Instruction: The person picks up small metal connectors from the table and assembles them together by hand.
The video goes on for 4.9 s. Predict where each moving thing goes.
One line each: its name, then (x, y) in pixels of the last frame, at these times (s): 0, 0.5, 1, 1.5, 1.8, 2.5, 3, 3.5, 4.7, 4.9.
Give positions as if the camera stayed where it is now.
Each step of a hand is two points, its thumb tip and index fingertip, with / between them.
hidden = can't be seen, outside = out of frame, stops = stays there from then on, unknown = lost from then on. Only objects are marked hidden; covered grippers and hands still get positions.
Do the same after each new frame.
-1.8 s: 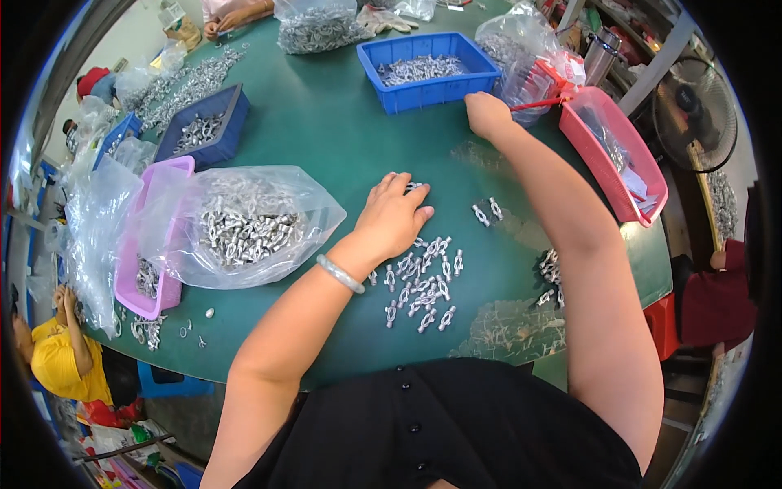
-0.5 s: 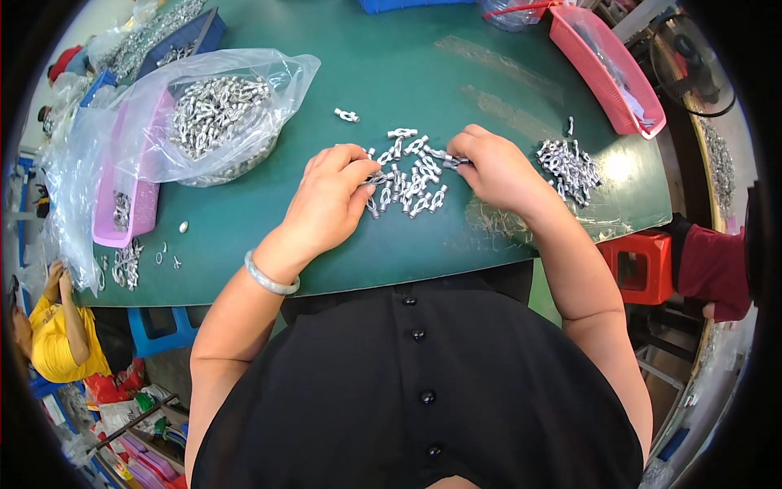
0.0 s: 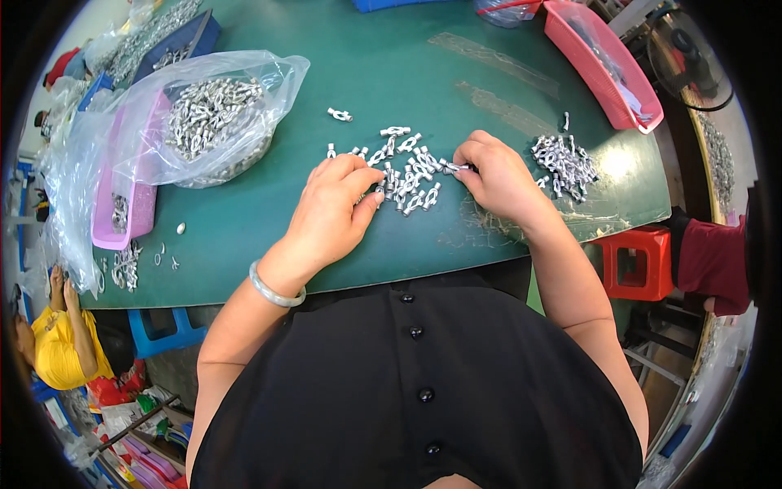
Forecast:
bunch of small silver metal connectors: (456, 167) (460, 171) (435, 164) (416, 164) (408, 164) (412, 174) (381, 158) (362, 155) hidden hidden
left hand: (374, 195)/(380, 176) (403, 196)/(405, 181) (427, 175)/(430, 158) (396, 149)/(415, 146) (401, 157)/(408, 134) (412, 176)/(409, 125) (370, 146)/(387, 132) (351, 146)/(373, 129) (330, 161)/(331, 140) (387, 192)/(391, 169)
right hand: (463, 172)/(462, 161) (471, 175)/(470, 167) (445, 175)/(445, 163) (435, 170)/(428, 153) (424, 179)/(416, 160) (422, 188)/(423, 144) (425, 189)/(408, 170) (431, 197)/(421, 174) (455, 184)/(451, 172) (455, 182)/(455, 172)

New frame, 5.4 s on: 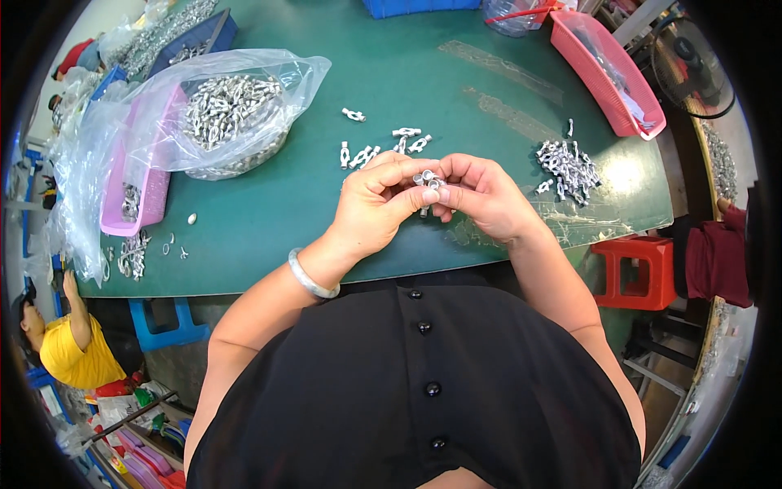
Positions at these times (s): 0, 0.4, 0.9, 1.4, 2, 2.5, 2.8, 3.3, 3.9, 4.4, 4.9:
bunch of small silver metal connectors: (428, 181) (414, 178) (421, 188) (413, 179) (405, 175) (397, 171) (391, 172) (350, 188) (341, 212) hidden hidden
left hand: (434, 192)/(437, 166) (422, 192)/(419, 178) (427, 197)/(426, 185) (408, 166)/(410, 168) (395, 155)/(406, 166) (385, 158)/(404, 160) (378, 158)/(401, 158) (344, 167)/(366, 161) (353, 178)/(363, 177) (216, 93)/(208, 79) (411, 224)/(406, 212)
right hand: (434, 190)/(426, 182) (433, 183)/(423, 172) (433, 189)/(422, 177) (430, 196)/(418, 159) (432, 191)/(418, 154) (431, 190)/(415, 151) (453, 178)/(436, 149) (455, 209)/(436, 177) (440, 217)/(433, 195) (454, 199)/(453, 193) (451, 230)/(445, 211)

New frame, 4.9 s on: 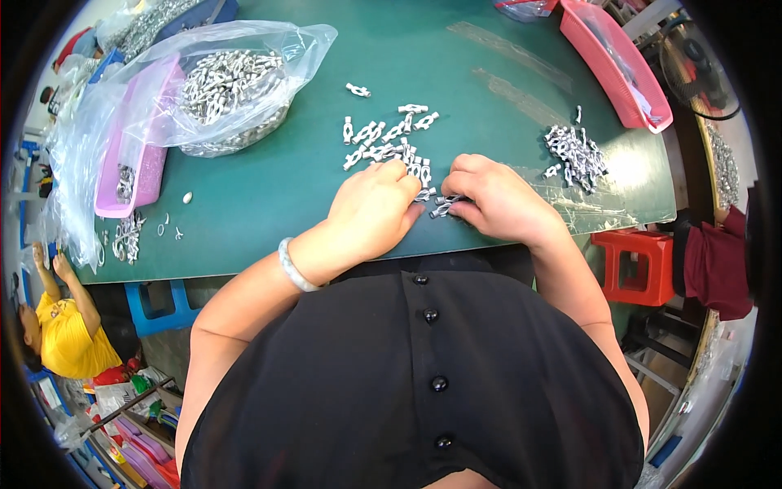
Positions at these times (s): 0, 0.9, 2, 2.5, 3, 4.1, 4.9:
bunch of small silver metal connectors: (440, 203) (442, 202) (454, 215) (449, 200) (431, 181) (428, 181) (422, 174)
left hand: (416, 204)/(411, 192) (430, 209)/(431, 182) (424, 209)/(426, 198) (421, 204)/(427, 192) (420, 188)/(430, 151) (431, 174)/(438, 152) (414, 151)/(429, 161)
right hand: (457, 212)/(452, 192) (465, 206)/(463, 195) (471, 212)/(468, 208) (469, 203)/(464, 196) (446, 189)/(442, 175) (439, 175)/(438, 170) (449, 161)/(428, 159)

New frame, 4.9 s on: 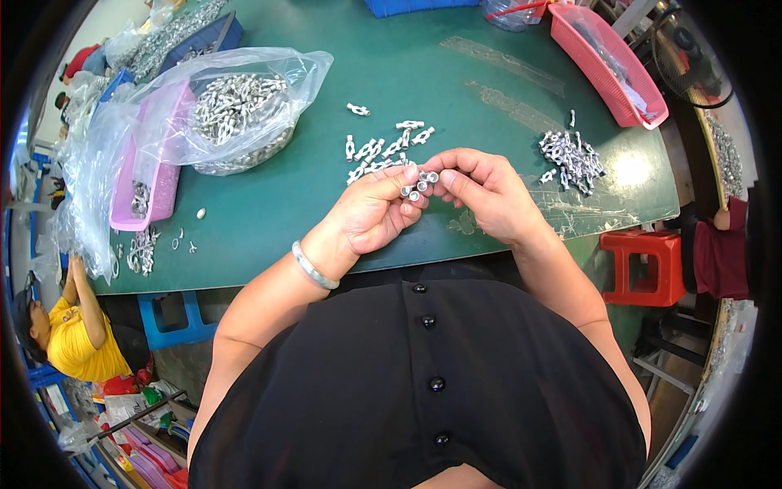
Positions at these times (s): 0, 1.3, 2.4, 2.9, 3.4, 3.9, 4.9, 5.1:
bunch of small silver metal connectors: (419, 186) (417, 185) (263, 95) hidden hidden hidden hidden hidden
bunch of small silver metal connectors: hidden hidden (417, 130) (417, 135) (410, 136) (408, 147) (407, 171) (413, 172)
left hand: (411, 164)/(425, 173) (412, 162)/(428, 164) (244, 79)/(252, 70) (262, 110)/(258, 96) (374, 163)/(373, 149) (411, 156)/(412, 131) (403, 168)/(402, 150) (378, 140)/(379, 126)
right hand: (443, 172)/(424, 172) (448, 190)/(440, 179) (452, 143)/(439, 121) (428, 140)/(420, 128) (425, 142)/(417, 130) (417, 163)/(401, 151) (415, 189)/(407, 180) (419, 184)/(413, 173)

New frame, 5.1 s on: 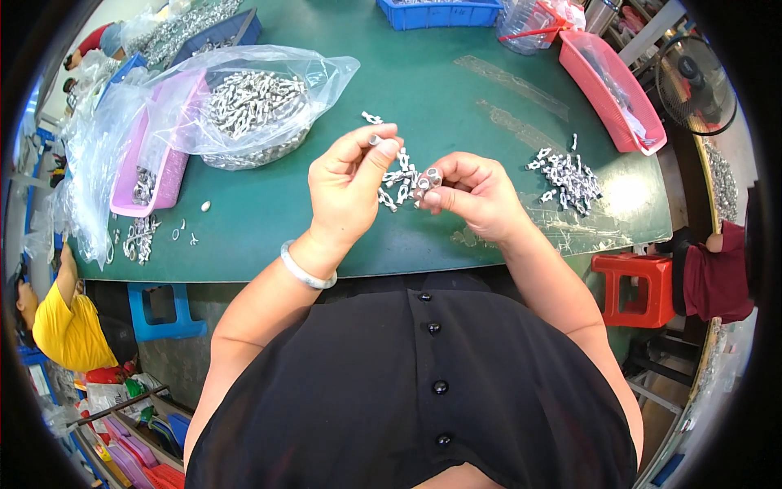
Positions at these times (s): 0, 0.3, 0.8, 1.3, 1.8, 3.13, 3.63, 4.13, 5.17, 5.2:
bunch of small silver metal connectors: (426, 182) (431, 182) (432, 185) (425, 172) (424, 170) (423, 173) (422, 164) (422, 168) (428, 179) (428, 178)
left hand: (396, 148)/(397, 135) (429, 191)/(431, 170) (437, 194)/(437, 171) (431, 182)/(426, 163) (424, 185)/(422, 154) (429, 181)/(428, 155) (420, 173)/(422, 160) (428, 177)/(429, 165) (433, 186)/(432, 154) (433, 186)/(431, 157)
right hand: (431, 193)/(425, 183) (443, 184)/(438, 172) (441, 183)/(434, 172) (438, 186)/(423, 174) (437, 180)/(426, 172) (446, 178)/(442, 167) (440, 172)/(426, 156) (436, 179)/(417, 174) (434, 187)/(414, 180) (434, 187)/(415, 182)

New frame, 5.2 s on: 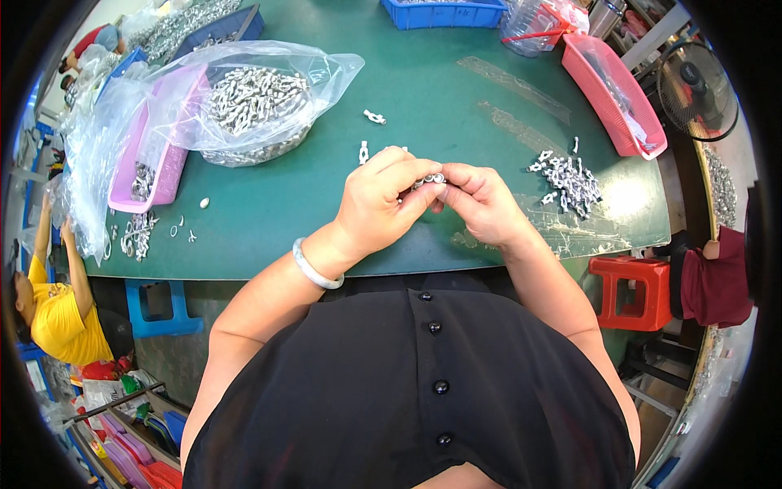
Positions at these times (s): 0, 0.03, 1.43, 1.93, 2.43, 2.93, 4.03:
bunch of small silver metal connectors: (429, 180) (429, 179) (296, 92) hidden hidden hidden hidden
bunch of small silver metal connectors: hidden hidden (426, 195) (427, 198) (432, 202) (435, 206) (437, 209)
left hand: (434, 187)/(433, 154) (433, 186)/(433, 158) (284, 75)/(291, 75) (389, 187)/(389, 173) (413, 205)/(419, 193) (407, 197)/(417, 191) (394, 209)/(398, 200)
right hand: (435, 187)/(415, 180) (434, 188)/(415, 183) (446, 186)/(434, 172) (444, 202)/(436, 187) (450, 190)/(445, 188) (452, 196)/(444, 190) (439, 217)/(441, 199)

